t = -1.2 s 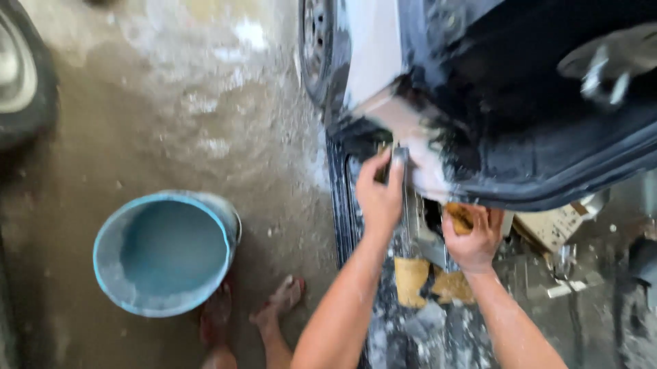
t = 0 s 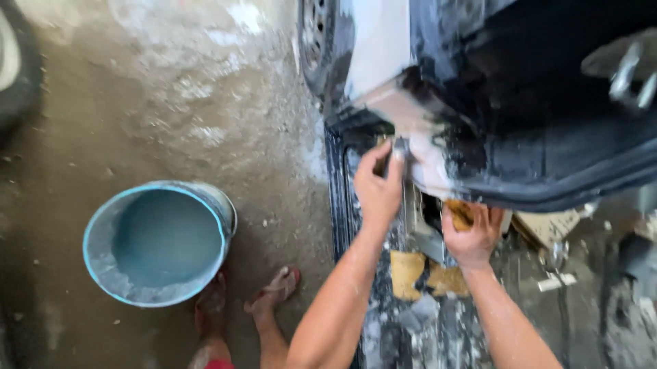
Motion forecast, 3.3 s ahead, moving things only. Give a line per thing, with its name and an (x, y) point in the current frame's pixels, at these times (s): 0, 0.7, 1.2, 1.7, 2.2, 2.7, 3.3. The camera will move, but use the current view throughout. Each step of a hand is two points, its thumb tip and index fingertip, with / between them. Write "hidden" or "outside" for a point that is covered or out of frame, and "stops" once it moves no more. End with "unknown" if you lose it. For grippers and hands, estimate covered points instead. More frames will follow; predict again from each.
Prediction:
sanding block with grey sandpaper: (395, 154) (380, 146) (381, 142) (320, 207) (311, 263) (320, 194) (346, 228)
yellow-orange sponge: (459, 214) (459, 212) (458, 212) (455, 219) hidden hidden (350, 259)
left hand: (397, 155)/(390, 145) (384, 146)/(378, 137) (390, 147)/(382, 137) (330, 208)/(320, 197) (312, 250)/(309, 251) (324, 199)/(315, 187) (394, 189)/(393, 168)
right hand: (450, 205)/(466, 207) (452, 207)/(464, 202) (450, 205)/(465, 202) (443, 209)/(455, 203) (385, 149)/(374, 139) (322, 217)/(324, 211) (336, 236)/(344, 245)

